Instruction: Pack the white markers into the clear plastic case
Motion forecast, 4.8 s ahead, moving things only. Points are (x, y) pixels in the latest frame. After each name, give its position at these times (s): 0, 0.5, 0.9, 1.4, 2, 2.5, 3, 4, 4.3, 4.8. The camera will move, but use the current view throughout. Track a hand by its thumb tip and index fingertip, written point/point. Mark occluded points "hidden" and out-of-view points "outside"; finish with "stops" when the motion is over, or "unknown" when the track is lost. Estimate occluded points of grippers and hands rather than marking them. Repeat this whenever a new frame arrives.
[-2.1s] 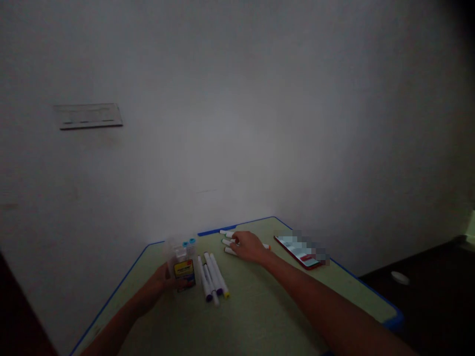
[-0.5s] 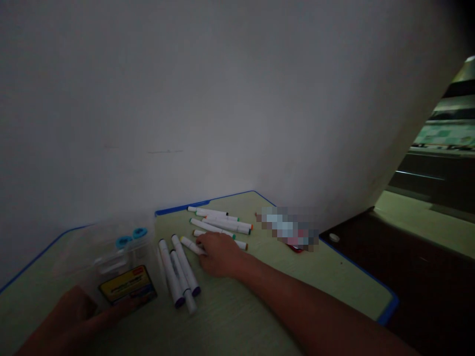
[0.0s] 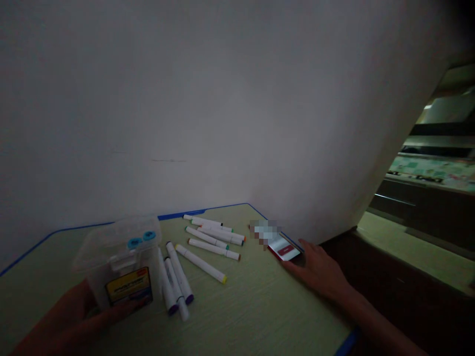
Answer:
smartphone in red case: (276, 242) (268, 228) (268, 229) (272, 233) stops
white marker with purple ends: (179, 272) (179, 272) (179, 272) (179, 272) (179, 272) (179, 272) (185, 266) (185, 261) (185, 264) (186, 265)
right hand: (284, 254)/(294, 240) (275, 240)/(286, 238) (273, 239)/(285, 231) (179, 251)/(182, 248) (195, 262)/(193, 258) (194, 256)/(193, 253) (195, 272)/(194, 267) (194, 274)/(195, 268) (193, 277)/(195, 269) (195, 274)/(195, 270)

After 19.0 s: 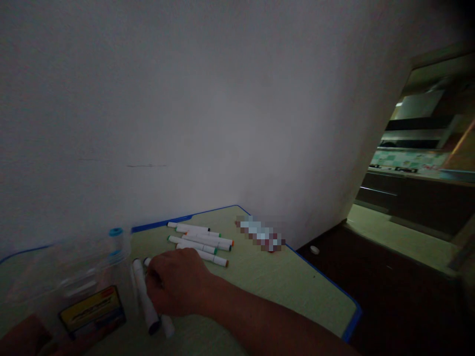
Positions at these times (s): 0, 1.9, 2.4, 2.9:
right hand: (150, 281)/(156, 280) (146, 279)/(153, 277) (87, 220)/(125, 261) unknown

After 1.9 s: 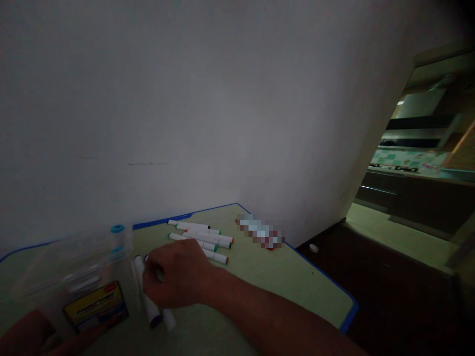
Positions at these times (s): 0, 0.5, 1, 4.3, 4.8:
clear plastic marker case: hidden (88, 285) (95, 289) (114, 290) (112, 288)
right hand: (147, 275)/(154, 273) (92, 216)/(129, 255) unknown

